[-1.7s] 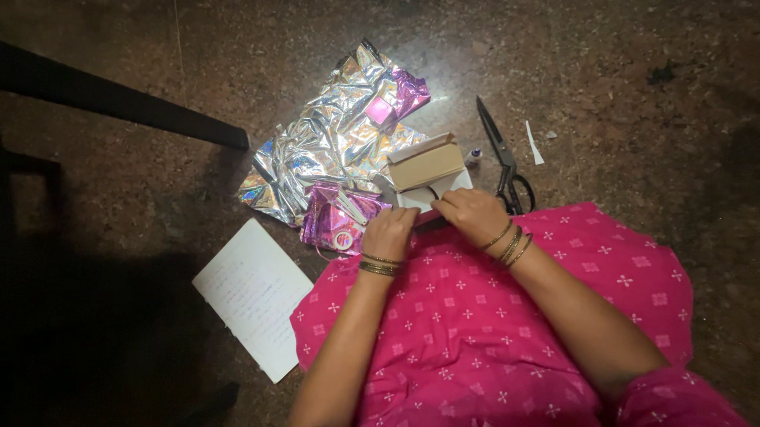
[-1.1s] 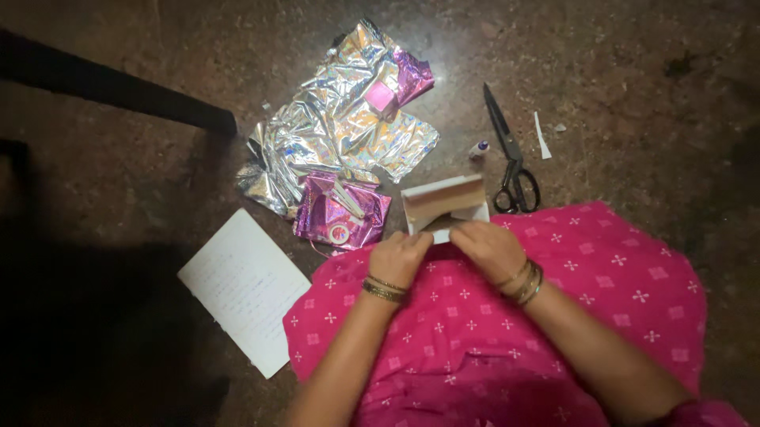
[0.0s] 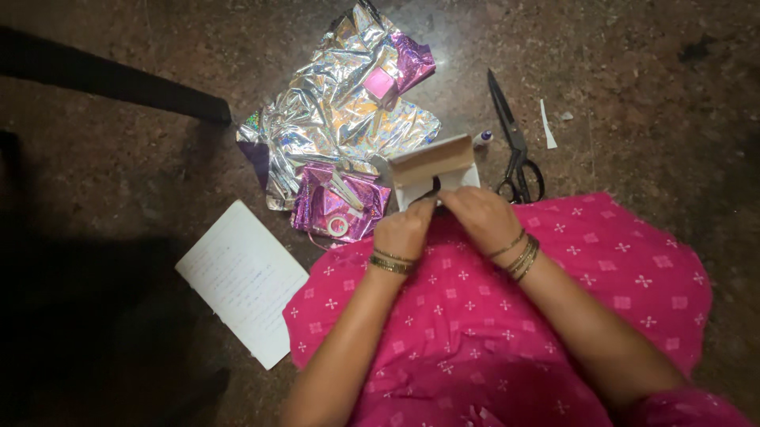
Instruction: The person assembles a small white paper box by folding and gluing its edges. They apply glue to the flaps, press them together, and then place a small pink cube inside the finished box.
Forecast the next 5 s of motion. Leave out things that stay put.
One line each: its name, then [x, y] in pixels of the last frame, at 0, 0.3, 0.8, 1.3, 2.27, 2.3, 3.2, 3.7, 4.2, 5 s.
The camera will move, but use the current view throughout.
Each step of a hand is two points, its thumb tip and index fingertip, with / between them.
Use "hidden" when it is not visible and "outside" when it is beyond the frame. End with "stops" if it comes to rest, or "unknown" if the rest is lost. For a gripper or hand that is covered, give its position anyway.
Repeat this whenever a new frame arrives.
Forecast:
small white cardboard box: [433, 176] [427, 171] [428, 165] [425, 164] stops
left hand: [421, 213]/[427, 200] [416, 206]/[423, 194] [417, 199]/[422, 195] [418, 199]/[412, 198] [400, 200]/[407, 193] [400, 200]/[407, 193] [397, 197]/[403, 191] [386, 206]/[388, 196] [394, 189]/[405, 181] [430, 199]/[434, 196]
right hand: [455, 210]/[443, 196] [465, 194]/[462, 171] [468, 184]/[448, 162] [462, 184]/[453, 174] [457, 186]/[442, 177] [457, 185]/[439, 173] [459, 182]/[446, 167] [459, 182]/[448, 174] [458, 183]/[449, 177] [453, 185]/[438, 169]

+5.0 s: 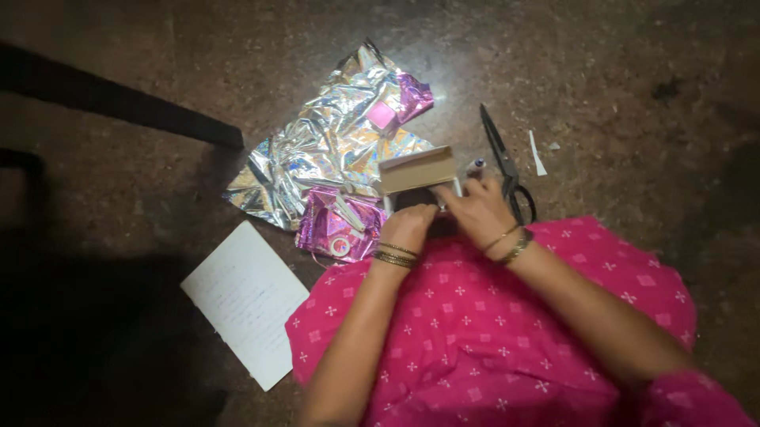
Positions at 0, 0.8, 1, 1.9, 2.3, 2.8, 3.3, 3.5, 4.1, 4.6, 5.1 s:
small white cardboard box: [419, 184] [446, 190] [449, 189] [448, 188] [449, 187] [446, 190] [440, 194] [435, 193] [432, 193] [430, 189] [433, 197]
left hand: [426, 217]/[430, 214] [436, 223]/[443, 225] [438, 224]/[443, 226] [436, 222]/[441, 224] [436, 223]/[442, 225] [435, 221]/[445, 223] [434, 220]/[442, 218] [431, 227]/[438, 213] [399, 224]/[409, 216] [420, 226]/[423, 202] [416, 199]/[408, 195]
right hand: [448, 203]/[434, 187] [482, 216]/[481, 216] [487, 216]/[491, 215] [475, 217]/[472, 213] [484, 218]/[489, 217] [467, 219]/[436, 217] [460, 226]/[452, 205] [463, 221]/[455, 207] [460, 219]/[459, 207] [469, 214]/[452, 193] [485, 181]/[502, 150]

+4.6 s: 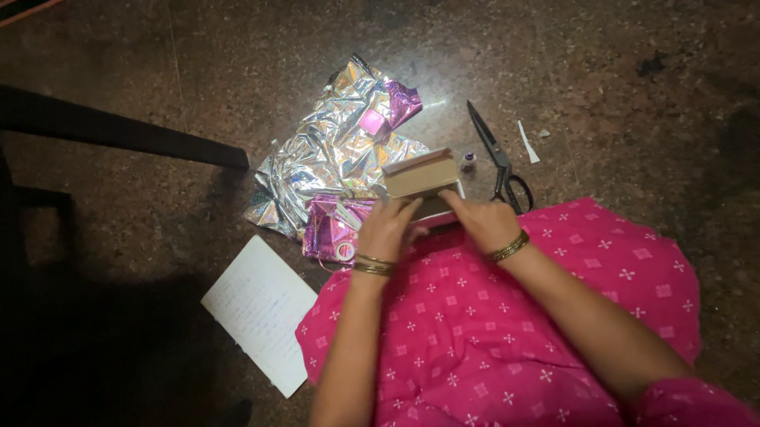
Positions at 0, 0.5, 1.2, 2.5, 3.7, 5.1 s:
small white cardboard box: [424, 190] [427, 197] [436, 185] [419, 183] [424, 186] [378, 180]
left hand: [417, 226]/[417, 203] [412, 201]/[405, 198] [402, 195]/[411, 195] [386, 219]/[390, 212] [382, 212]/[389, 201] [330, 193]/[343, 173]
right hand: [466, 211]/[447, 192] [475, 177]/[486, 145] [477, 164]/[493, 135] [497, 184]/[510, 138] [464, 213]/[498, 138] [463, 156]/[473, 148]

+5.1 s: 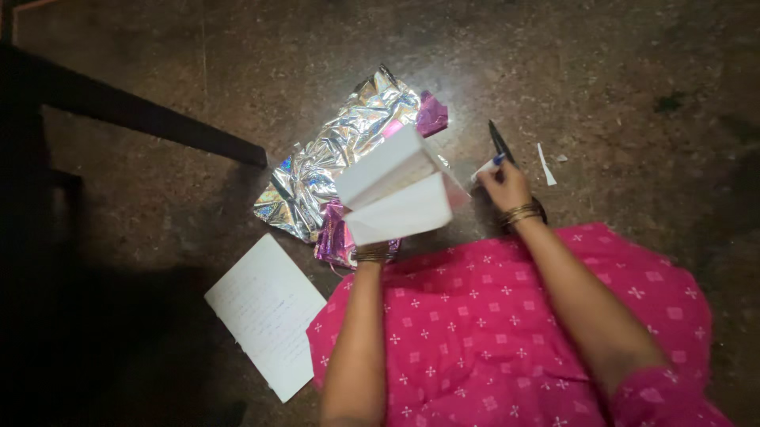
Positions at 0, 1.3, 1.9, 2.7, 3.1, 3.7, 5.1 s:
small white cardboard box: [398, 190] [423, 217] [428, 217] [403, 223] [406, 220] [411, 220] [418, 223]
white glue bottle with blue nozzle: [487, 170] [468, 256] [474, 269] [506, 257] [470, 270] [466, 271] [474, 257]
left hand: [350, 198]/[363, 180] [371, 197]/[409, 186] [375, 197]/[416, 190] [343, 210]/[388, 187] [346, 208]/[394, 184] [352, 206]/[402, 185] [367, 207]/[405, 193]
right hand: [481, 172]/[491, 165] [491, 257]/[472, 240] [501, 280]/[479, 261] [510, 273]/[504, 242] [490, 276]/[479, 256] [489, 283]/[477, 263] [503, 272]/[488, 256]

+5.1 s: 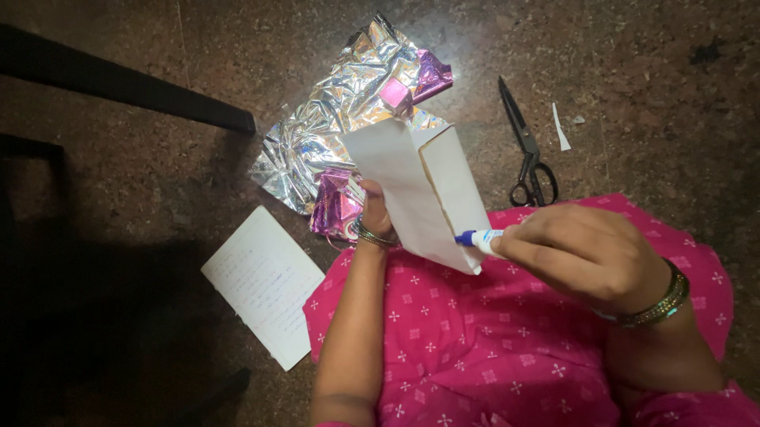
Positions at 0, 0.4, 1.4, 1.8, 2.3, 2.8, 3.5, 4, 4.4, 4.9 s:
small white cardboard box: [422, 195] [427, 196] [442, 201] [459, 201] [456, 205] [452, 207] [446, 199] [398, 181] stops
white glue bottle with blue nozzle: [487, 241] [490, 231] [496, 217] [503, 217] [505, 205] [508, 193] [535, 183] [530, 124] [508, 142] [504, 154]
left hand: [366, 178]/[408, 161] [372, 181]/[410, 159] [388, 183]/[420, 165] [408, 186]/[423, 162] [400, 186]/[427, 159] [396, 183]/[424, 156] [399, 185]/[422, 167] [339, 180]/[369, 151] stops
right hand: [519, 257]/[503, 240] [515, 244]/[510, 232] [515, 221]/[517, 214] [515, 224]/[519, 218] [522, 208]/[524, 208] [527, 197]/[528, 196] [541, 191]/[554, 179] [540, 114]/[535, 111] [511, 145]/[518, 105] [508, 156]/[515, 107]

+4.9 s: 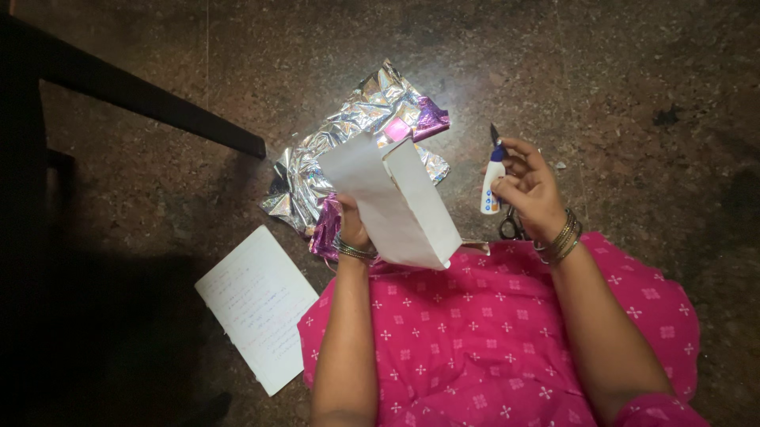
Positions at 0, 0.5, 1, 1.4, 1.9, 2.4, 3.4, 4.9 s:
small white cardboard box: [397, 202] [397, 202] [399, 201] [401, 199] [410, 201] [422, 211] [416, 202] [395, 200]
white glue bottle with blue nozzle: [493, 184] [493, 185] [494, 185] [488, 176] [480, 185] [475, 187] [458, 194] [458, 194]
left hand: [338, 197]/[368, 171] [339, 195]/[373, 172] [342, 196]/[373, 172] [345, 193]/[380, 173] [352, 189]/[388, 169] [383, 186]/[403, 172] [393, 194]/[392, 172] [347, 188]/[390, 168]
right hand: [496, 184]/[504, 143] [497, 185]/[513, 143] [494, 185]/[504, 144] [490, 178]/[504, 141] [470, 194]/[494, 148] [481, 193]/[459, 177] [488, 246]/[461, 237] [475, 282]/[444, 274]

